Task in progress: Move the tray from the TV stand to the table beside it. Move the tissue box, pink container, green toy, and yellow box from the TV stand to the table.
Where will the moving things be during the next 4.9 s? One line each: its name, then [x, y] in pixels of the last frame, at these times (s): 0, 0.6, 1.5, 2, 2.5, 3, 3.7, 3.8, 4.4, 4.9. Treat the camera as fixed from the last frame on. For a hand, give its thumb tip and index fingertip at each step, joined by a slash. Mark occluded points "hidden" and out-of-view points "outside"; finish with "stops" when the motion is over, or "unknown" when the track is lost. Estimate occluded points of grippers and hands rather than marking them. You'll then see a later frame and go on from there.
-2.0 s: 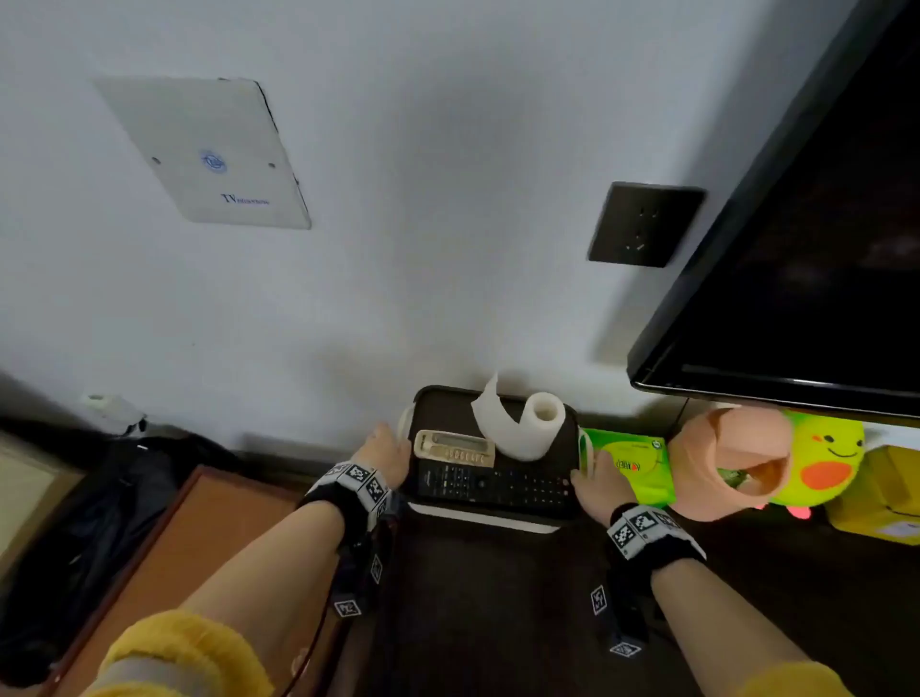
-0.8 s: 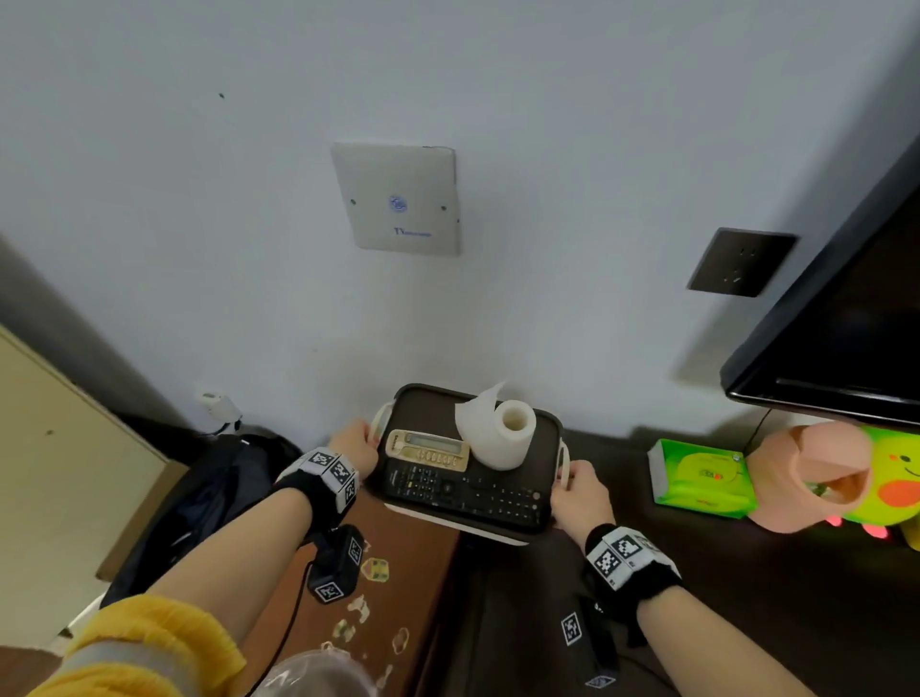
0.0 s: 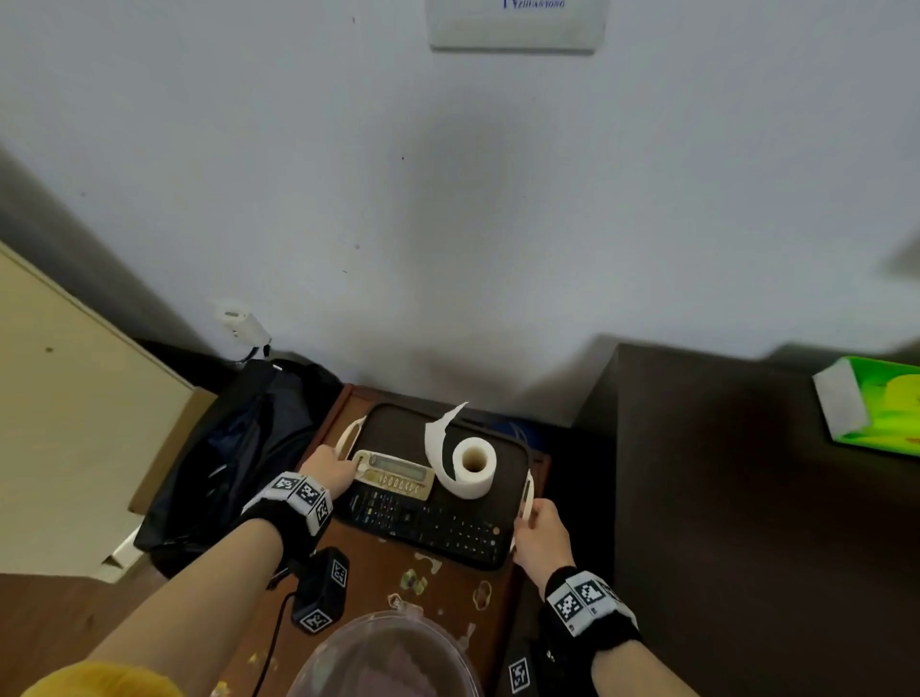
dark tray box with white handles: [434, 487] [452, 483] [431, 489] stops
green tissue pack: [877, 405] [877, 405] [877, 405] [877, 405] [884, 415] [898, 438] [705, 532] [632, 552] [290, 659] [212, 655]
round pink container: outside outside outside outside outside outside outside outside outside [205, 590]
left hand: [345, 466]/[337, 466] [373, 464]/[354, 446] [891, 375]/[862, 349] outside [908, 448]/[895, 355] outside/[896, 390] [723, 642]/[683, 490] [652, 684]/[599, 512] outside/[188, 693] outside/[133, 647]
right hand: [517, 521]/[514, 513] [532, 520]/[540, 494] outside outside outside outside outside outside outside/[412, 594] [196, 640]/[232, 513]

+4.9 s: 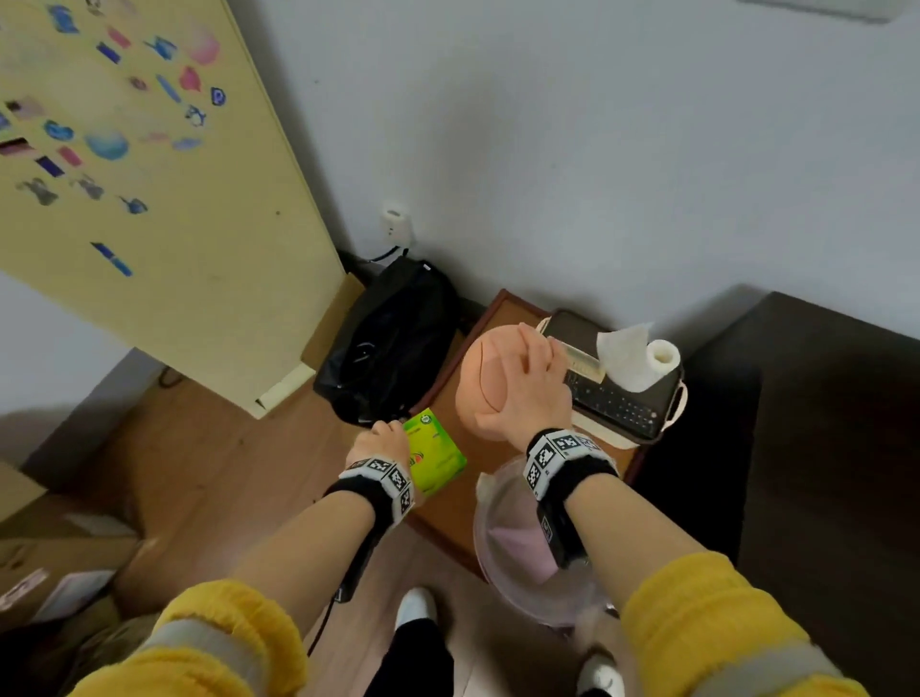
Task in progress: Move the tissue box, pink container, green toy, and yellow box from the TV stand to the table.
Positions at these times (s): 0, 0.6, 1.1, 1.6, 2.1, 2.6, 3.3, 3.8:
green tissue pack: [427, 453] [429, 468] [426, 484] hidden hidden hidden hidden hidden
round pink container: [503, 382] [486, 413] [483, 419] [486, 422] stops
left hand: [402, 463]/[387, 430] [410, 490]/[393, 456] [433, 466]/[413, 436] [678, 402]/[660, 408] outside outside outside outside
right hand: [478, 418]/[504, 343] [459, 435]/[483, 381] [481, 442]/[491, 386] [826, 480]/[830, 401] outside outside outside outside

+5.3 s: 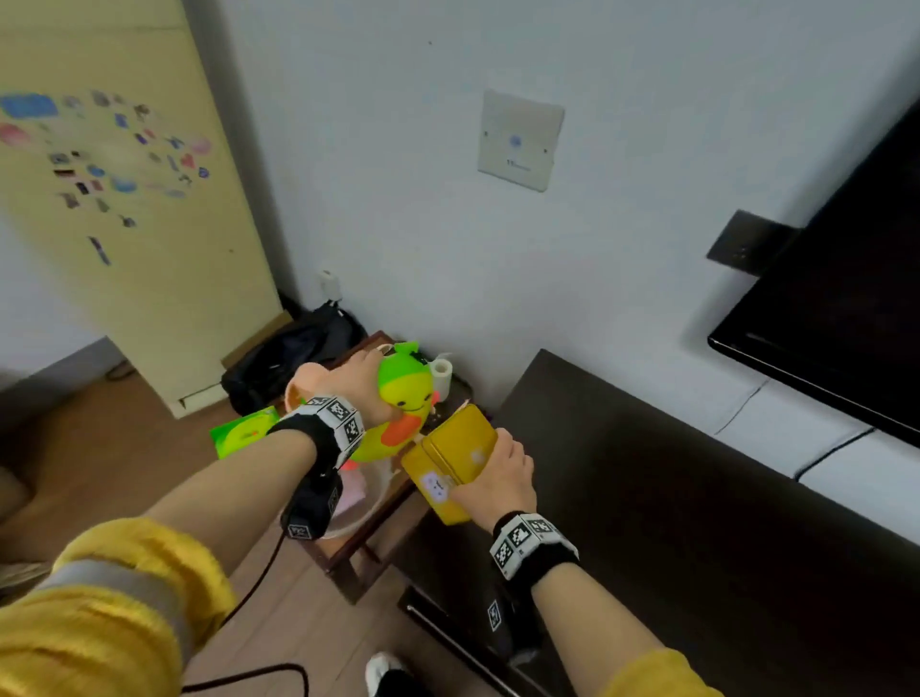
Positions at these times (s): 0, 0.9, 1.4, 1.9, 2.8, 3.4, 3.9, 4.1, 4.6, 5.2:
green avocado plush toy: [397, 402] [341, 327] [341, 325] [326, 318] [330, 324] [330, 324] [340, 337] [346, 343] [343, 346] [336, 334]
yellow tin box: [451, 461] [384, 381] [373, 392] [360, 389] [371, 389] [372, 393] [384, 417] [387, 421] [386, 413] [385, 409]
left hand: [411, 413]/[384, 365] [347, 331]/[333, 310] [340, 329]/[339, 308] [326, 323]/[325, 302] [326, 331]/[327, 307] [327, 331]/[327, 309] [332, 342]/[329, 326] [343, 356]/[335, 335] [335, 354]/[343, 336] [332, 351]/[344, 329]
right hand: [447, 479]/[502, 428] [361, 384]/[411, 363] [349, 394]/[396, 369] [352, 397]/[377, 362] [359, 395]/[391, 362] [354, 397]/[392, 369] [371, 412]/[405, 393] [368, 426]/[408, 396] [352, 415]/[385, 382] [351, 411]/[378, 384]

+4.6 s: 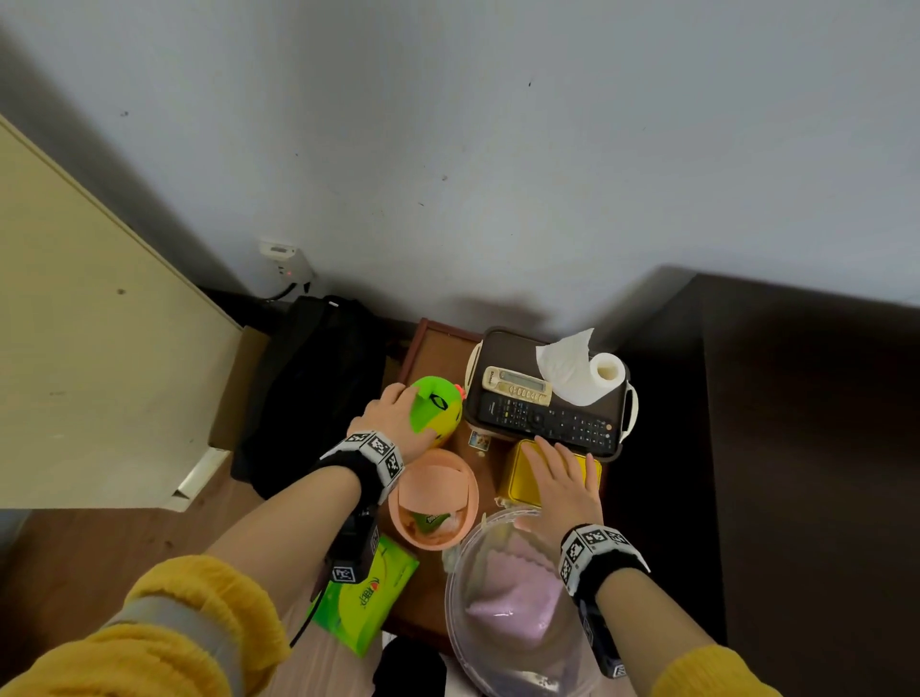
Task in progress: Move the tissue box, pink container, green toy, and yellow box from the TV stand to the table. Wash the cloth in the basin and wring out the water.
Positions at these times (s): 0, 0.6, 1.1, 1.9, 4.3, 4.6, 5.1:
green avocado plush toy: [434, 408] [417, 398] [420, 384] [418, 400] stops
left hand: [434, 430]/[416, 386] [430, 431]/[418, 379] [419, 419]/[417, 378] [420, 452]/[416, 444] [504, 556]/[495, 565] [500, 558]/[500, 568] [505, 565]/[489, 564]
right hand: [510, 509]/[526, 436] [515, 511]/[528, 450] [507, 486]/[518, 442] [531, 528]/[532, 502] [521, 620]/[519, 588] [521, 610]/[515, 610] [525, 586]/[526, 582]

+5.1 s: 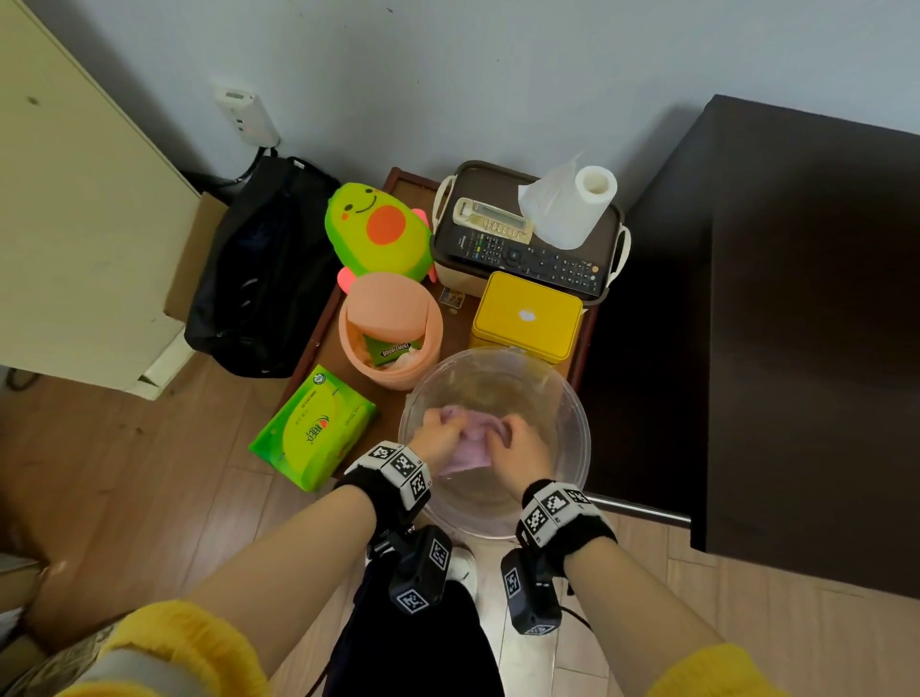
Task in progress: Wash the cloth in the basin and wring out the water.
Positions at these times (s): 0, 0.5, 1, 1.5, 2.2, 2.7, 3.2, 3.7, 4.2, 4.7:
light purple cloth: [473, 440] [468, 447] [456, 449] [467, 417] [472, 450] [473, 453] [475, 453] [470, 446] [493, 440] [518, 431]
left hand: [470, 413]/[455, 419] [459, 415]/[462, 426] [464, 426]/[471, 430] [460, 427]/[446, 422] [470, 426]/[484, 438] [469, 443]/[464, 436] [476, 430]/[471, 434] [480, 431]/[473, 424] [503, 421]/[494, 418] [541, 398]/[535, 413]
right hand: [489, 430]/[492, 431] [489, 455]/[484, 437] [452, 413]/[455, 431] [469, 457]/[468, 416] [464, 463]/[471, 450] [494, 472]/[487, 458] [452, 461]/[466, 453] [478, 446]/[466, 448] [524, 406]/[516, 427] [476, 445]/[496, 408]

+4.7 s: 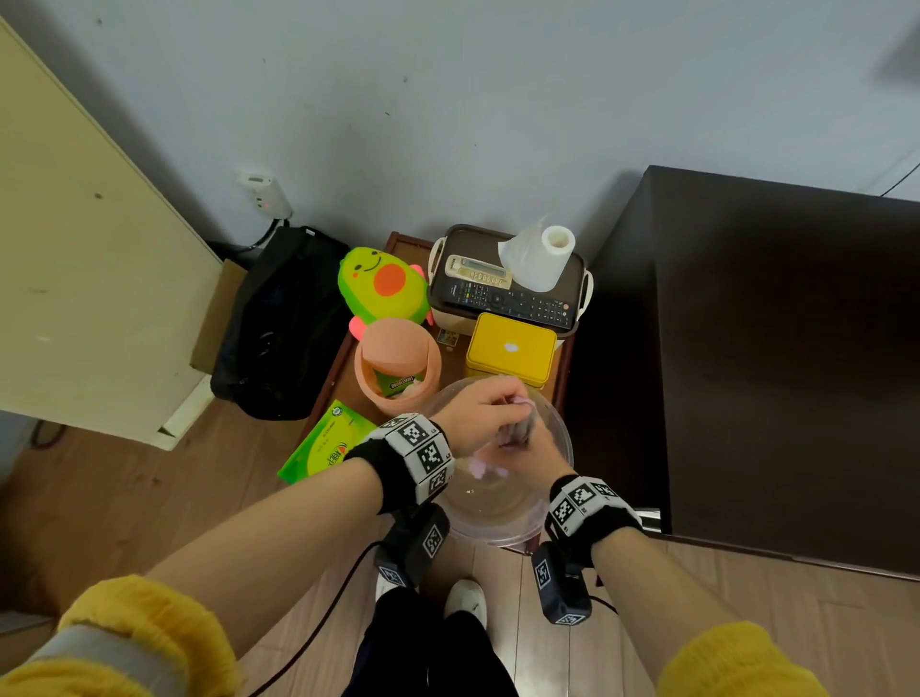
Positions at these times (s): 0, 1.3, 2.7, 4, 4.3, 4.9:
light purple cloth: [506, 438] [504, 427] [496, 457] hidden hidden [490, 460]
left hand: [522, 409]/[517, 418] [491, 457]/[495, 428] [484, 483]/[513, 433] [476, 475]/[468, 467] [469, 485]/[466, 481] [477, 440]/[480, 428]
right hand: [473, 454]/[489, 424] [504, 432]/[508, 408] [482, 486]/[487, 469] [478, 478]/[487, 474] [468, 485]/[484, 472] [474, 490]/[480, 435]

